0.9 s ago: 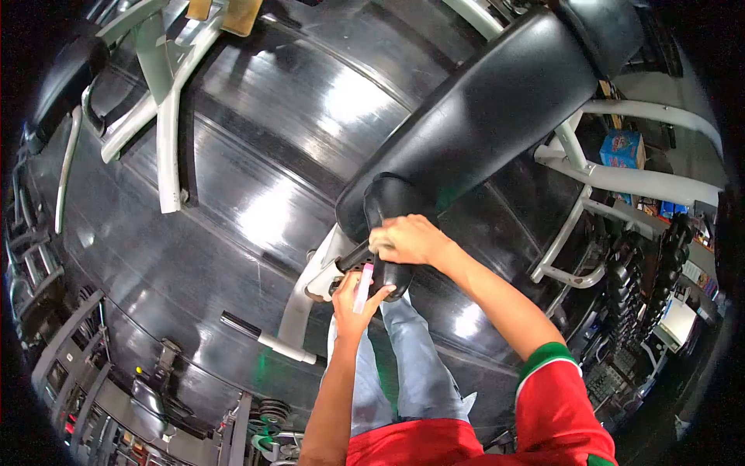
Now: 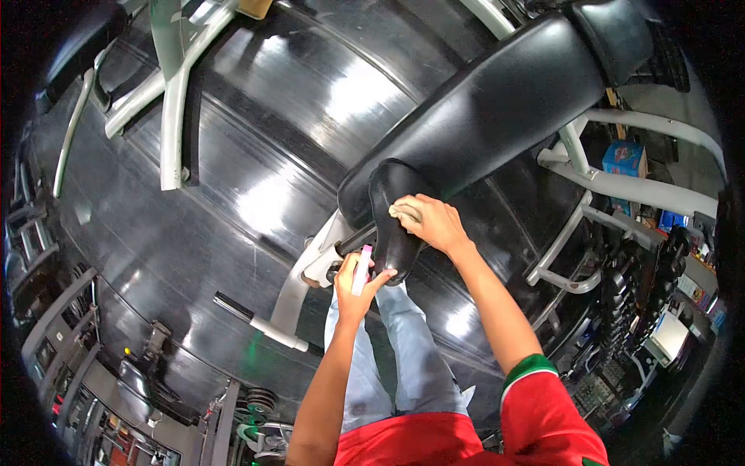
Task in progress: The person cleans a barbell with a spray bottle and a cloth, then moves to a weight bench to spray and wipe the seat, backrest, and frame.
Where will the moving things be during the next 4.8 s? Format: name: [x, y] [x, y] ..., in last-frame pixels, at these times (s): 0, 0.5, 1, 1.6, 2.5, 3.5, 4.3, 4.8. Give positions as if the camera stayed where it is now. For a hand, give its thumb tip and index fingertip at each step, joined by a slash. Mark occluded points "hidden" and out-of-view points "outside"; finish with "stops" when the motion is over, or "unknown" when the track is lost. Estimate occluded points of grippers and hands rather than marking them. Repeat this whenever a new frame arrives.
pink and white spray bottle: [361, 274] [361, 270] [361, 274] [361, 280] [348, 314] [345, 346] [336, 320] [319, 314]
beige cleaning cloth: [405, 213] [428, 228] [422, 258] [399, 290] [413, 242] [400, 321] [387, 324] [343, 257]
left hand: [394, 272]/[369, 268] [388, 268]/[369, 265] [382, 264]/[369, 264] [381, 262]/[370, 265] [347, 296]/[350, 292] [347, 323]/[350, 326] [334, 297]/[339, 301] [323, 302]/[323, 302]
right hand: [402, 218]/[398, 208] [425, 231]/[424, 220] [420, 258]/[422, 245] [399, 288]/[404, 273] [369, 268]/[370, 249] [395, 308]/[398, 296] [380, 314]/[384, 299] [347, 264]/[340, 252]

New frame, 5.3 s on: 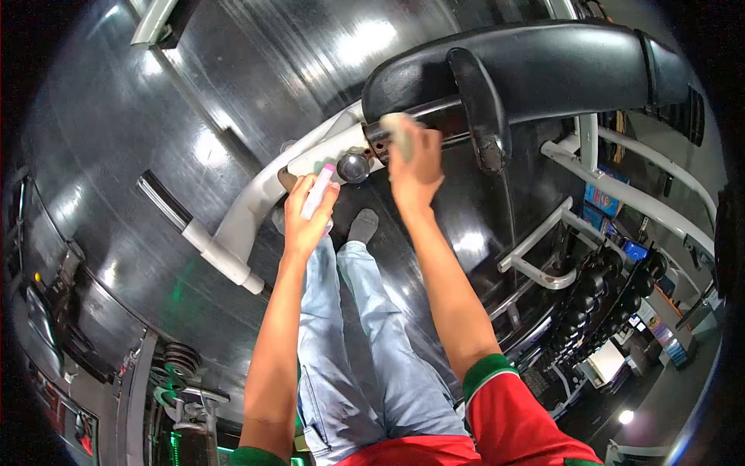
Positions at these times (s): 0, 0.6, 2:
pink and white spray bottle: [317, 200] [333, 179] [337, 180]
beige cleaning cloth: [398, 133] [390, 146] [353, 206]
left hand: [334, 188]/[331, 189] [359, 171]/[341, 167] [358, 171]/[344, 168]
right hand: [393, 144]/[403, 122] [370, 126]/[378, 116] [359, 181]/[369, 179]

